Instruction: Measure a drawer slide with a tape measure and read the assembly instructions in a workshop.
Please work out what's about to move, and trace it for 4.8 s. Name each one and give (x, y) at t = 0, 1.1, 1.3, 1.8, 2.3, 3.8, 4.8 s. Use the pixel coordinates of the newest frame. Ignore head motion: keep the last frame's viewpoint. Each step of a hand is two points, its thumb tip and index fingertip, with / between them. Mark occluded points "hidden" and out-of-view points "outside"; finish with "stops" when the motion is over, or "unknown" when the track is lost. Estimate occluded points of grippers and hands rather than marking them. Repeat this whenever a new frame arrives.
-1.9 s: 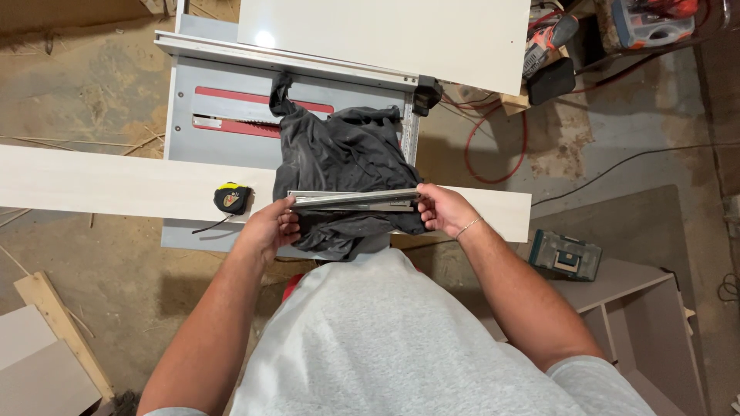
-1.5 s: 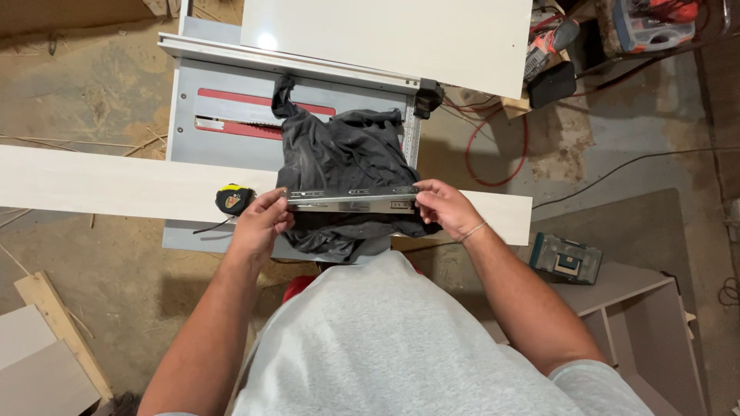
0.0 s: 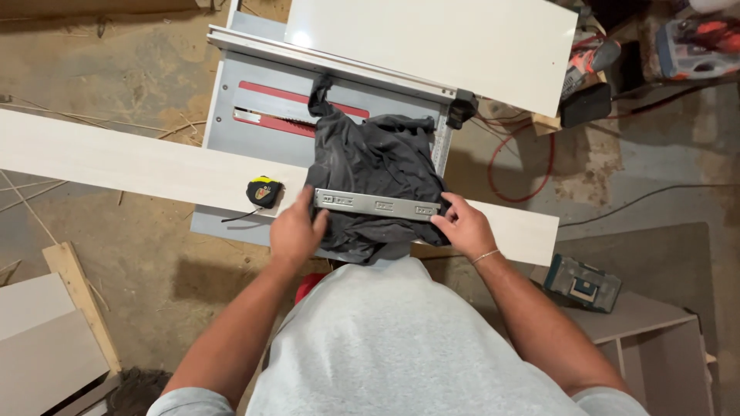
yellow and black tape measure: (264, 192) (264, 192) (271, 193) (342, 244) (362, 273) (458, 239) (461, 240)
left hand: (325, 214)/(310, 189) (341, 229)/(322, 221) (291, 201)/(259, 170) (331, 279)/(343, 212) (359, 268)/(363, 267) (314, 202)/(311, 198) (314, 214)/(315, 187)
right hand: (434, 220)/(443, 197) (406, 195)/(413, 172) (392, 241)/(392, 228) (408, 222)/(377, 216) (344, 289)/(351, 219) (443, 221)/(443, 224) (445, 225)/(445, 228)

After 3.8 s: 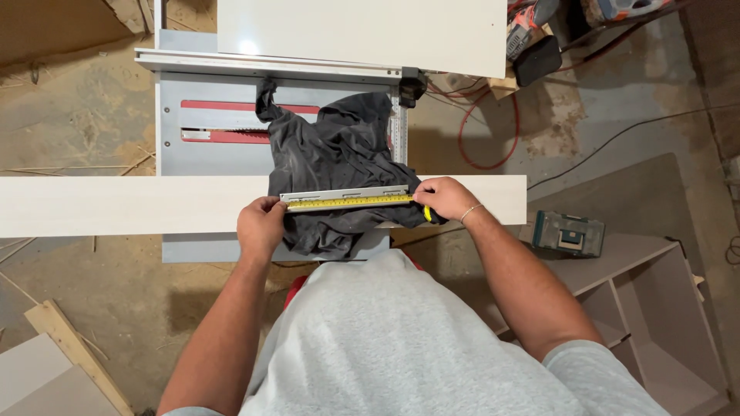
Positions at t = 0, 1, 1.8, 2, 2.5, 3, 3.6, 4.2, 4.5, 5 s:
yellow and black tape measure: (434, 213) (436, 214) (437, 214) (442, 213) (454, 211) (452, 211) (453, 211) (396, 247) (372, 237) (332, 106)
left hand: (282, 205)/(280, 203) (286, 218)/(281, 191) (283, 219)/(282, 191) (282, 218)/(282, 191) (282, 217)/(282, 191) (281, 217)/(281, 191) (281, 217)/(278, 184) (340, 236)/(344, 203) (268, 230)/(266, 222) (283, 272)/(284, 297)
right hand: (414, 199)/(416, 201) (417, 202)/(419, 205) (416, 202)/(417, 199) (420, 200)/(422, 196) (434, 199)/(437, 196) (434, 200)/(436, 198) (434, 200)/(433, 197) (367, 234)/(365, 233) (364, 256)/(355, 241) (328, 116)/(317, 92)

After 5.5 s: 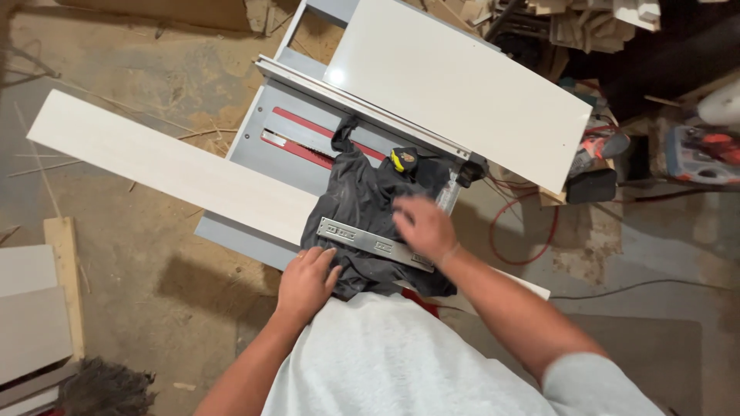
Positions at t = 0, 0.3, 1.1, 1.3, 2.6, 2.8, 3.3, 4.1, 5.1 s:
left hand: (339, 267)/(334, 251) (345, 254)/(341, 257) (331, 261)/(325, 253) (334, 260)/(332, 245) (356, 253)/(360, 236) (357, 254)/(364, 236) (356, 257)/(356, 250) (347, 255)/(346, 242) (317, 245)/(317, 234)
right hand: (396, 217)/(394, 203) (388, 289)/(387, 271) (391, 304)/(398, 276) (419, 292)/(425, 273) (431, 277)/(439, 255) (431, 278)/(438, 257) (426, 280)/(435, 269) stops

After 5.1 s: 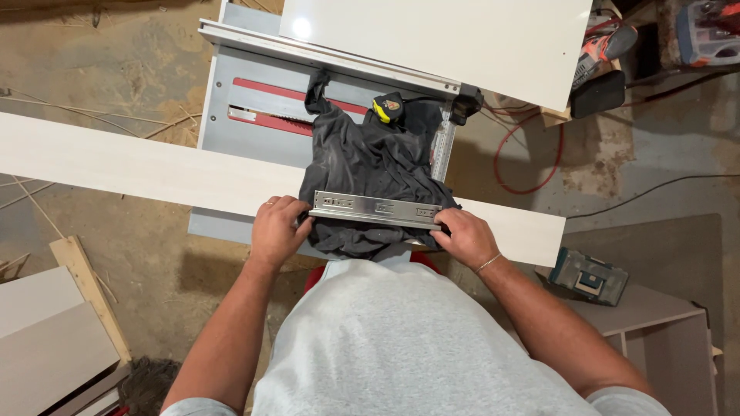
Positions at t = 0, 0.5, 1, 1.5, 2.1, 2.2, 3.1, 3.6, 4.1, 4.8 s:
yellow and black tape measure: (387, 107) (387, 107) (387, 107) (382, 110) (387, 111) (387, 117) (342, 233) (334, 250) (320, 276) (324, 258)
left hand: (311, 220)/(308, 208) (321, 241)/(311, 227) (327, 234)/(314, 237) (314, 240)/(314, 244) (307, 238)/(301, 236) (305, 240)/(306, 241) (358, 240)/(341, 208) (336, 247)/(336, 238) (320, 255)/(323, 248) (317, 238)/(325, 239)
right hand: (435, 233)/(437, 221) (430, 218)/(439, 202) (401, 152)/(405, 148) (387, 127)/(379, 92) (377, 130)/(379, 92) (378, 133)/(383, 97) (348, 229)/(342, 206) (342, 237)/(353, 233) (326, 161)/(339, 160) (326, 179)/(334, 178)

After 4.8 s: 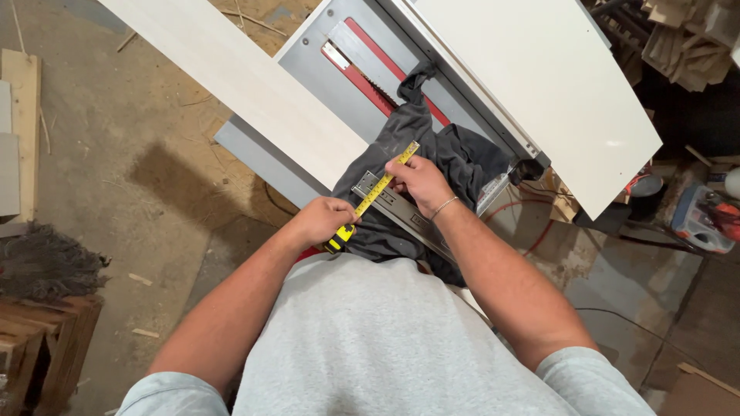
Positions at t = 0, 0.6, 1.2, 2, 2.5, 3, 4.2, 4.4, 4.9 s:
yellow and black tape measure: (340, 237) (341, 233) (340, 230) (334, 221) stops
left hand: (355, 218)/(358, 222) (357, 209)/(362, 210) (355, 205)/(359, 203) (347, 197)/(351, 197) stops

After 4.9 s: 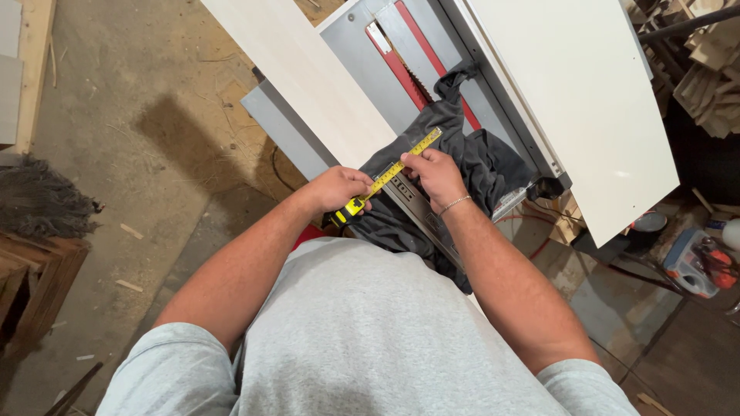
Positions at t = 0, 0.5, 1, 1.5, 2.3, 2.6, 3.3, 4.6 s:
left hand: (368, 190)/(376, 190) (369, 189)/(375, 188) (368, 190)/(374, 190) (368, 189)/(374, 191) (368, 189)/(375, 190) (368, 190)/(375, 190) (375, 189)/(381, 187) (395, 114)/(408, 87)
right hand: (401, 156)/(411, 168) (401, 156)/(411, 168) (401, 156)/(410, 168) (401, 156)/(410, 168) (402, 155)/(410, 168) (401, 155)/(410, 168) (403, 161)/(409, 170) (495, 247)/(498, 242)

